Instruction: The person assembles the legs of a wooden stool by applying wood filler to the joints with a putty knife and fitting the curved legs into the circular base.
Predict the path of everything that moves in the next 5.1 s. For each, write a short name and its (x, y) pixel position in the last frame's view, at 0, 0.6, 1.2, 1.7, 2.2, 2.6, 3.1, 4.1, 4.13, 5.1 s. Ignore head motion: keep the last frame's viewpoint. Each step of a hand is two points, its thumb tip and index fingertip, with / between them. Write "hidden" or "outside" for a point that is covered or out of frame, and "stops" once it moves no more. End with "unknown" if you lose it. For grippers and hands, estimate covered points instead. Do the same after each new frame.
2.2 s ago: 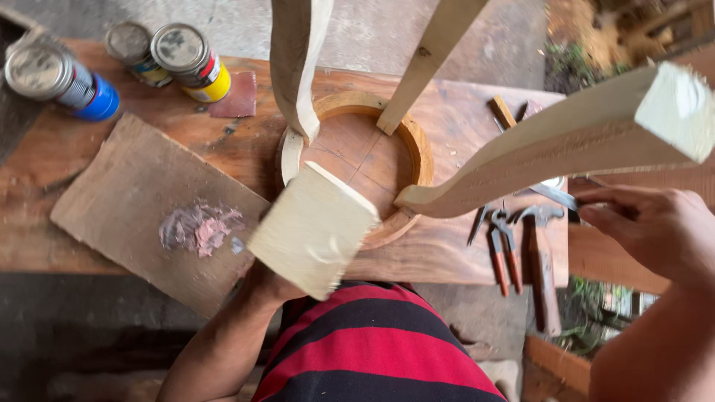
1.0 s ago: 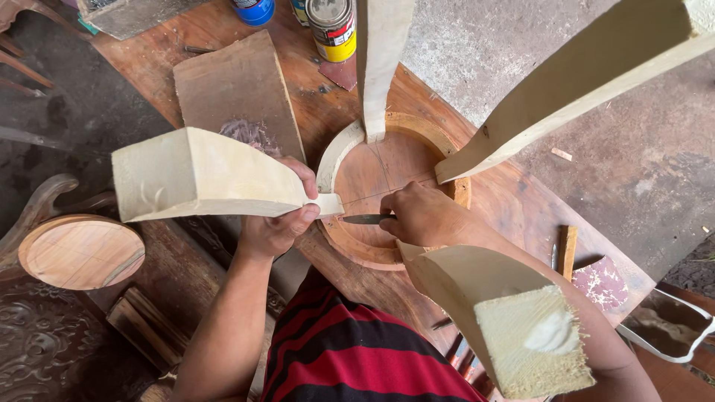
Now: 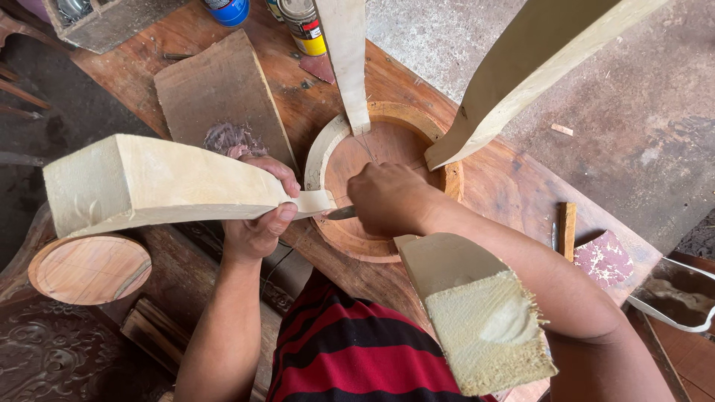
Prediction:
metal putty knife: (345, 212) (350, 209) (348, 209) (360, 213) (351, 222) (357, 216) (360, 212) (348, 211) stops
right hand: (370, 205)/(376, 213) (378, 206)/(366, 206) (382, 202)/(366, 208) (383, 211)/(378, 216) (364, 234)/(357, 225) (373, 234)/(359, 217) (379, 216)/(367, 218) (373, 217)/(364, 214) (375, 218)/(366, 213) (365, 214)/(358, 217)

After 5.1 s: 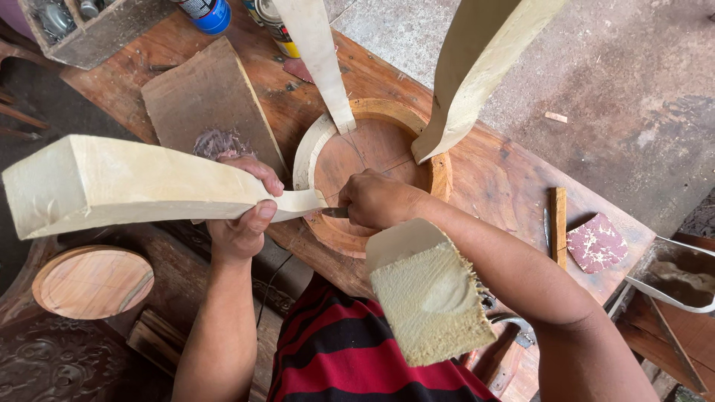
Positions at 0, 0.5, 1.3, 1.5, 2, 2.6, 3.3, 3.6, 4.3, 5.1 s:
metal putty knife: (338, 212) (348, 212) (343, 212) (346, 214) (352, 210) (343, 210) (348, 216) (394, 192) (487, 322) (364, 217)
left hand: (271, 205)/(258, 176) (275, 206)/(262, 177) (275, 205)/(262, 179) (273, 202)/(258, 175) (275, 199)/(260, 173) (276, 199)/(261, 174) (280, 199)/(267, 175) (280, 199)/(272, 180) (279, 219)/(282, 202) (249, 234)/(278, 193)
right hand: (354, 214)/(348, 217) (365, 208)/(357, 212) (367, 212)/(354, 208) (370, 209)/(356, 208) (374, 207)/(361, 206) (369, 208)/(356, 208) (369, 216)/(357, 212) (429, 199)/(415, 188) (502, 353)/(501, 343) (393, 214)/(388, 217)

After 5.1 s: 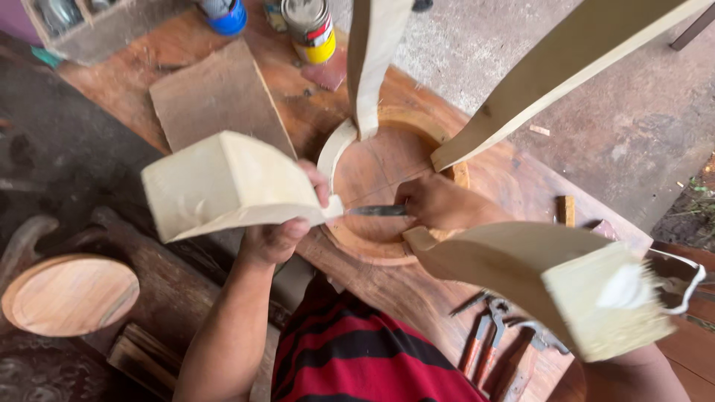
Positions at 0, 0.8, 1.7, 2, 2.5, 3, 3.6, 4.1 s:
metal putty knife: (382, 210) hidden (351, 227) (349, 228) (352, 228) (362, 229) (362, 224) (361, 219)
left hand: (303, 228)/(320, 186) (295, 222)/(314, 183) (297, 253)/(315, 189) (290, 255)/(313, 189) (282, 256)/(314, 186) (285, 254)/(316, 187) (287, 247)/(316, 182) (286, 245)/(314, 179)
right hand: (411, 207)/(405, 210) (554, 333)/(543, 286) (362, 244)/(368, 249) (356, 251)/(363, 248) (357, 247)/(368, 238) (366, 261)/(375, 238) (367, 254)/(375, 232) (367, 247)/(376, 228)

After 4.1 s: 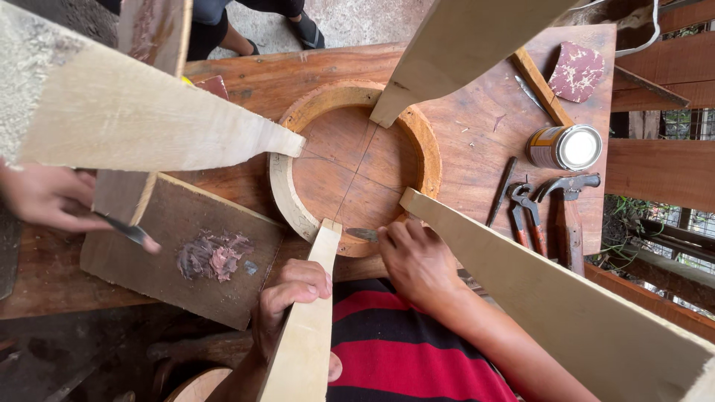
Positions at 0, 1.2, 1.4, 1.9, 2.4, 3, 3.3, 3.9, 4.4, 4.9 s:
metal putty knife: (366, 234) (359, 235) (361, 242) (383, 259) (383, 284) (376, 295) (372, 301) (404, 289) (464, 262) (451, 253)
left hand: (349, 376)/(312, 293) (350, 371)/(312, 291) (353, 375)/(313, 297) (368, 384)/(324, 305) (369, 359)/(348, 303) (365, 340)/(358, 297) (368, 337)/(342, 279) (377, 345)/(340, 279) (379, 332)/(340, 270) (342, 316)/(313, 247)
right hand: (393, 253)/(385, 230) (382, 251)/(375, 231) (393, 256)/(378, 240) (416, 275)/(398, 261) (414, 307)/(394, 288) (403, 324)/(386, 302) (400, 331)/(386, 311) (423, 311)/(417, 301) (488, 288)/(485, 278) (474, 267)/(460, 258)

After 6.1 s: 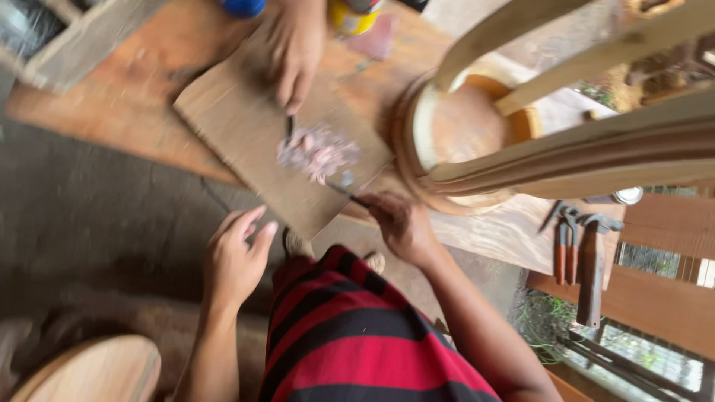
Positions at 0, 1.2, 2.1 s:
metal putty knife: (350, 195) (520, 211) (520, 204)
left hand: (273, 225)/(262, 208) (550, 139)/(525, 93) (551, 145)/(526, 99)
right hand: (374, 210)/(366, 201) (527, 235)/(526, 222) (531, 229)/(522, 215)

